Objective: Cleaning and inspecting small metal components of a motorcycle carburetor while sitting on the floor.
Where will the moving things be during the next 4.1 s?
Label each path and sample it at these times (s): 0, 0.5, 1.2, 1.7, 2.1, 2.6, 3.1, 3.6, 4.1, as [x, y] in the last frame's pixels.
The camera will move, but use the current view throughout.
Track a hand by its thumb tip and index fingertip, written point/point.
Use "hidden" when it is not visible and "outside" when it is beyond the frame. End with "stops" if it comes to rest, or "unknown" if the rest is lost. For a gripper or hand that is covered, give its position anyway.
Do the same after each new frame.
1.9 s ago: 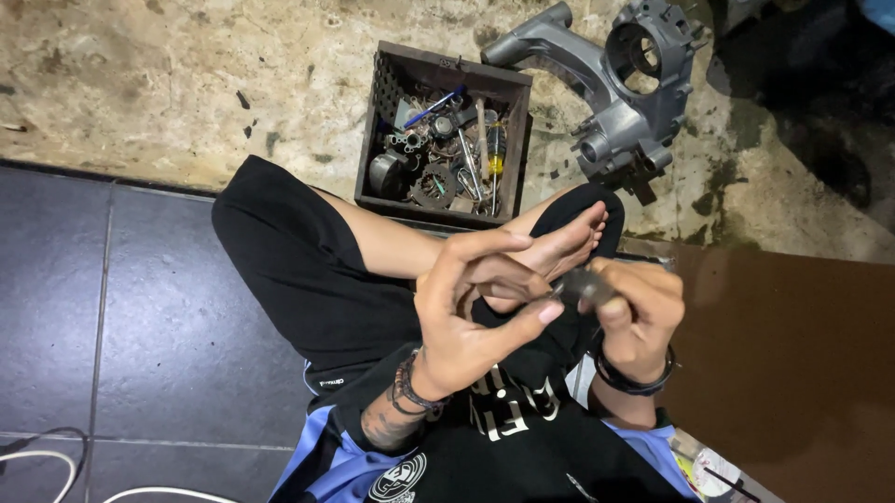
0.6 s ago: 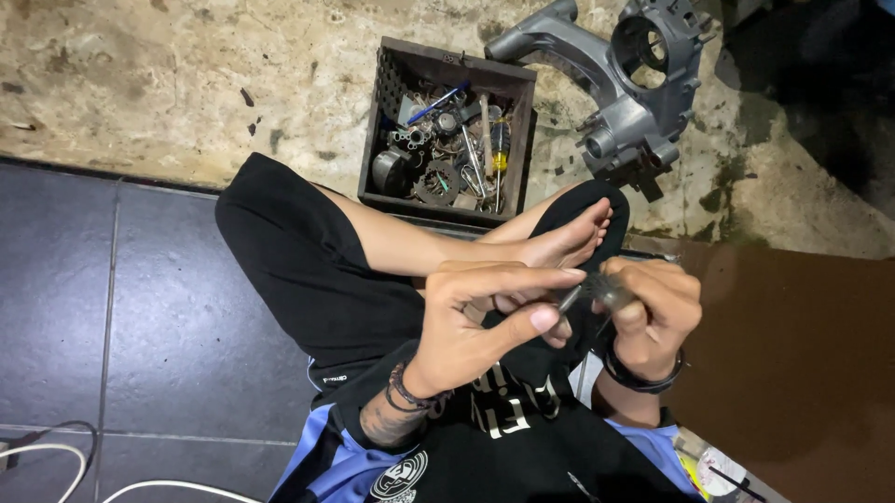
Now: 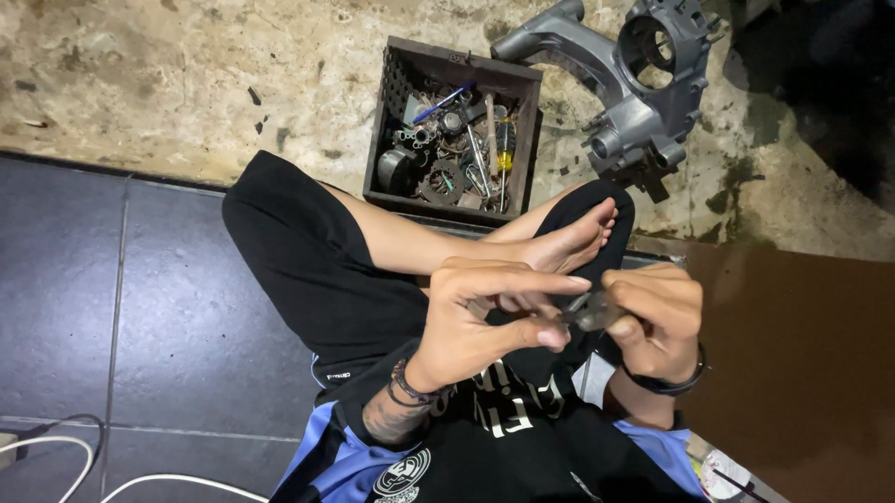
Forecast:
dirty blue-handled toothbrush: [613, 312] [603, 315] [622, 289] [607, 314] [616, 294] [601, 320] [597, 325] [621, 309] [642, 262]
small metal pin: [573, 307] [564, 302] [569, 295] [571, 303] [568, 303] [566, 315] [562, 308] [575, 314] [547, 285]
left hand: [561, 348]/[580, 289] [566, 340]/[579, 278] [565, 336]/[584, 271] [567, 335]/[578, 278] [569, 341]/[585, 273] [569, 363]/[583, 290] [564, 365]/[578, 296] [554, 339]/[584, 291] [540, 312]/[576, 250]
right hand: [603, 322]/[609, 318] [596, 326]/[601, 317] [621, 296]/[628, 306] [608, 324]/[613, 320] [618, 303]/[615, 296] [604, 330]/[614, 328] [595, 337]/[608, 329] [625, 326]/[618, 307] [650, 265]/[625, 279]

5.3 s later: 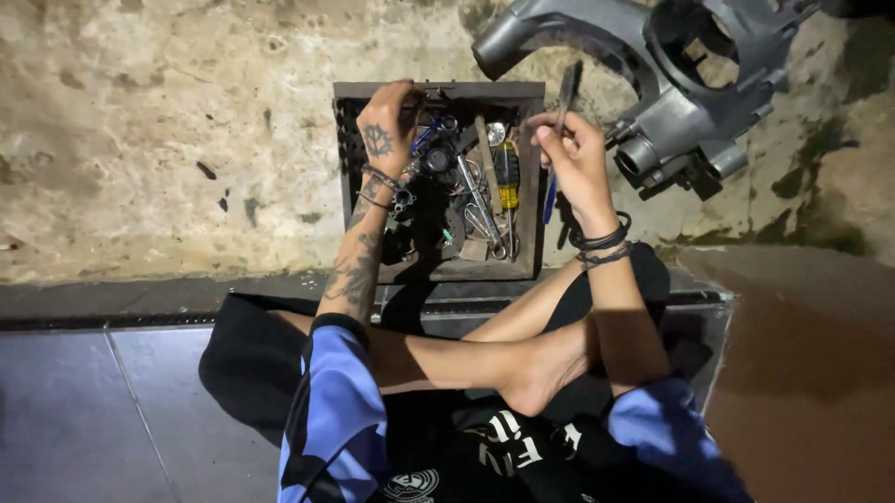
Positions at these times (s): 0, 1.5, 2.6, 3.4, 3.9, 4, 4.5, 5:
dirty blue-handled toothbrush: [558, 137] [540, 149] [543, 152] [537, 146] [541, 160] [543, 158] [543, 166] [540, 158]
small metal pin: hidden hidden hidden hidden [403, 45] [409, 68] hidden hidden
left hand: [422, 106]/[415, 88] [424, 113]/[422, 84] [396, 73]/[400, 44] [400, 29]/[400, 27] [404, 47]/[393, 37] [411, 66]/[406, 63] [419, 97]/[420, 105] [422, 104]/[421, 109]
right hand: [541, 134]/[531, 123] [516, 145]/[508, 134] [519, 153]/[511, 140] [517, 153]/[507, 148] [520, 164]/[509, 154] [523, 163]/[513, 154] [521, 162]/[512, 151] [516, 159]/[507, 151]

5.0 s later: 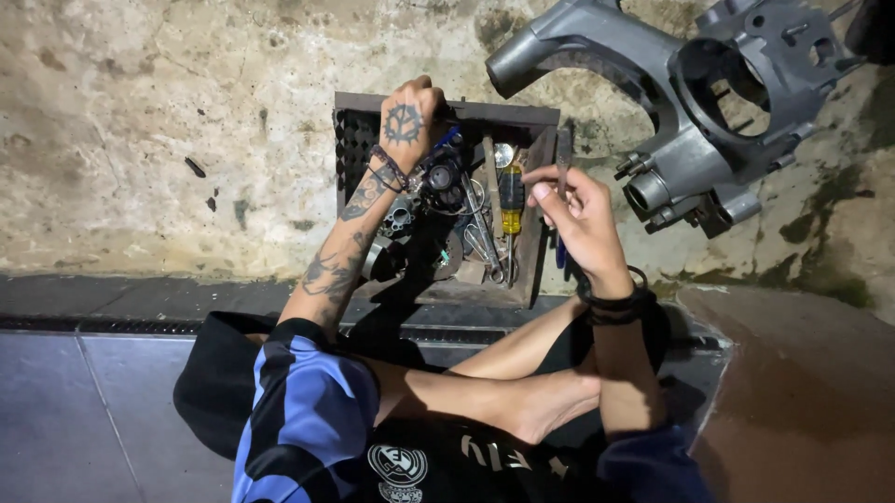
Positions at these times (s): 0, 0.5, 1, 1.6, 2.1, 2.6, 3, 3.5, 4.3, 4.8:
dirty blue-handled toothbrush: [562, 193] [563, 192] [561, 190] [560, 192] [548, 196] [559, 179] [553, 171] [549, 176] [616, 235] [593, 390]
rounded gray metal housing with spring: [383, 258] [383, 258] [383, 258] [383, 258] hidden hidden hidden hidden [381, 246] [464, 436]
left hand: [432, 105]/[432, 111] [436, 104]/[434, 105] [432, 96]/[435, 97] [429, 103]/[433, 98] [437, 94]/[416, 71] [413, 224]/[401, 181] [413, 196]/[403, 179] [420, 196]/[391, 164] [374, 213]/[378, 184] [426, 285]/[475, 261]
right hand: [536, 192]/[526, 180] [536, 192]/[526, 180] [534, 192]/[525, 178] [533, 191]/[524, 179] [526, 201]/[516, 176] [552, 170]/[557, 139] [547, 160]/[552, 137] [541, 159]/[545, 137] [632, 208]/[619, 184] [602, 375]/[596, 364]

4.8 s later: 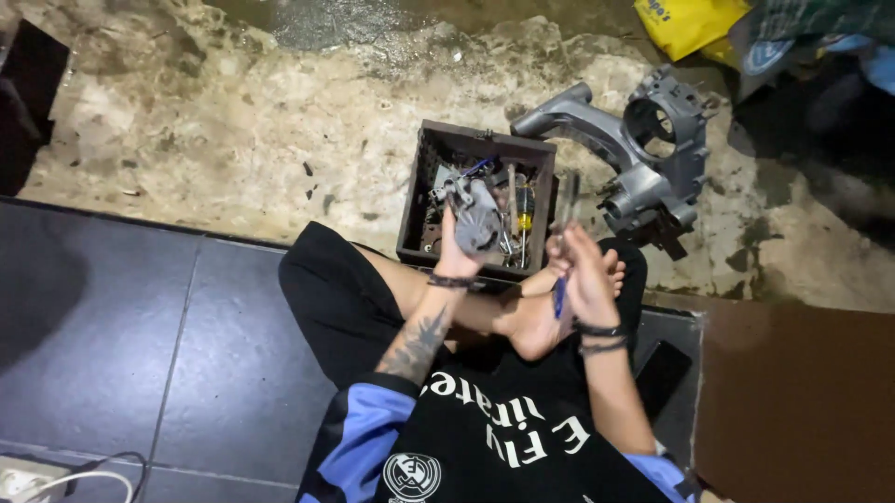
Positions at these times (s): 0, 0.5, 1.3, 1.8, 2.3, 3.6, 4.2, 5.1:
dirty blue-handled toothbrush: [565, 247] [533, 293] [532, 305] [496, 315] [511, 308] [625, 254] [611, 225] [641, 224]
rounded gray metal housing with spring: [475, 219] [465, 252] [479, 257] [465, 264] [454, 266] [509, 314] [453, 430] [404, 362]
left hand: [453, 186]/[485, 183] [434, 217]/[482, 211] [459, 207]/[498, 206] [435, 218]/[469, 230] [448, 214]/[476, 230] [499, 212]/[536, 183] [467, 249]/[510, 198] [457, 237]/[479, 196]
right hand: [568, 224]/[565, 226] [534, 302]/[543, 274] [531, 313]/[520, 313] [494, 313]/[492, 308] [518, 306]/[510, 297] [600, 285]/[609, 249] [570, 250]/[609, 208] [617, 242]/[628, 216]

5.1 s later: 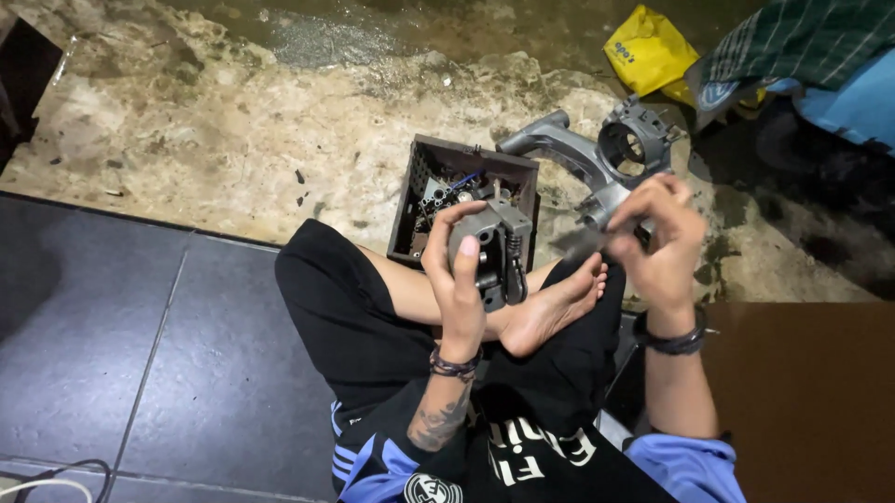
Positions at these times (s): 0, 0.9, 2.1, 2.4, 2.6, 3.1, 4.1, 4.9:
dirty blue-handled toothbrush: [622, 231] [583, 243] [636, 226] [630, 240] [627, 255] [630, 243] [621, 225] [590, 298]
rounded gray metal housing with spring: [492, 254] [498, 251] [515, 303] [512, 314] [516, 315] [514, 281] [503, 245] [507, 270]
left hand: [471, 236]/[486, 206] [500, 245]/[492, 210] [493, 238]/[564, 238] [497, 244]/[532, 281] [499, 252]/[540, 283] [516, 292]/[522, 244] [445, 216]/[515, 204] [538, 280]/[523, 246]
right hand: [605, 243]/[610, 228] [549, 259]/[577, 234] [613, 242]/[636, 217] [594, 275]/[621, 241] [590, 288]/[612, 258] [628, 262]/[626, 246] [631, 233]/[602, 220] [596, 309]/[590, 296]

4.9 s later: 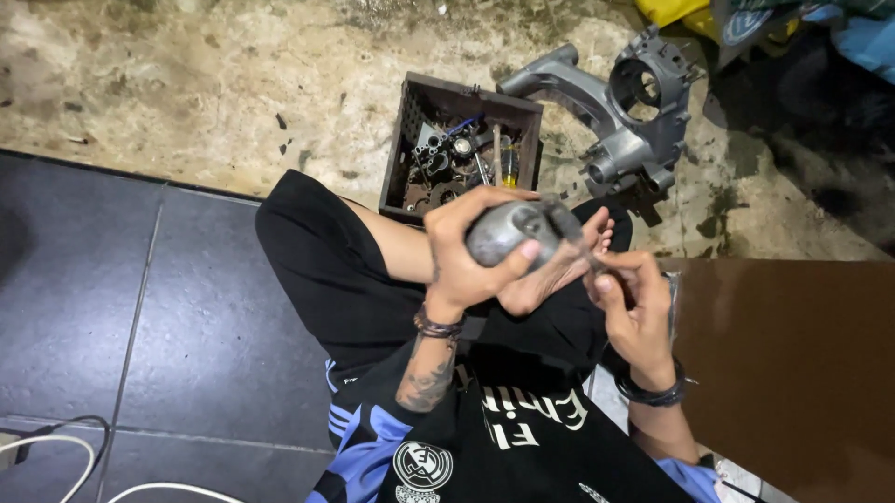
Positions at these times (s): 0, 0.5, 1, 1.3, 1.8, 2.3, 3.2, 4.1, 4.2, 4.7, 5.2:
dirty blue-handled toothbrush: [593, 263] [603, 267] [544, 263] [524, 285] [521, 274] [527, 273] [541, 290] [555, 268] [548, 278] [580, 267] [586, 255]
rounded gray metal housing with spring: [510, 235] [482, 212] [494, 208] [473, 205] [481, 199] [493, 211] [509, 237] [502, 225] [505, 228] [507, 235] [495, 225]
left hand: [545, 247]/[528, 207] [462, 207]/[478, 188] [469, 201]/[493, 189] [432, 187]/[466, 189] [451, 188]/[469, 183] [466, 202]/[486, 197] [522, 240]/[510, 215] [516, 210]/[500, 200] [518, 215]/[503, 204] [522, 221]/[509, 210] [496, 206]/[491, 200]
right hand: [599, 274]/[593, 260] [611, 278]/[600, 260] [555, 265]/[540, 249] [530, 292]/[518, 287] [526, 279]/[518, 269] [535, 283]/[523, 268] [532, 283]/[523, 286] [541, 266]/[554, 264] [529, 273]/[541, 271] [565, 266]/[578, 262] [580, 257]/[594, 250]

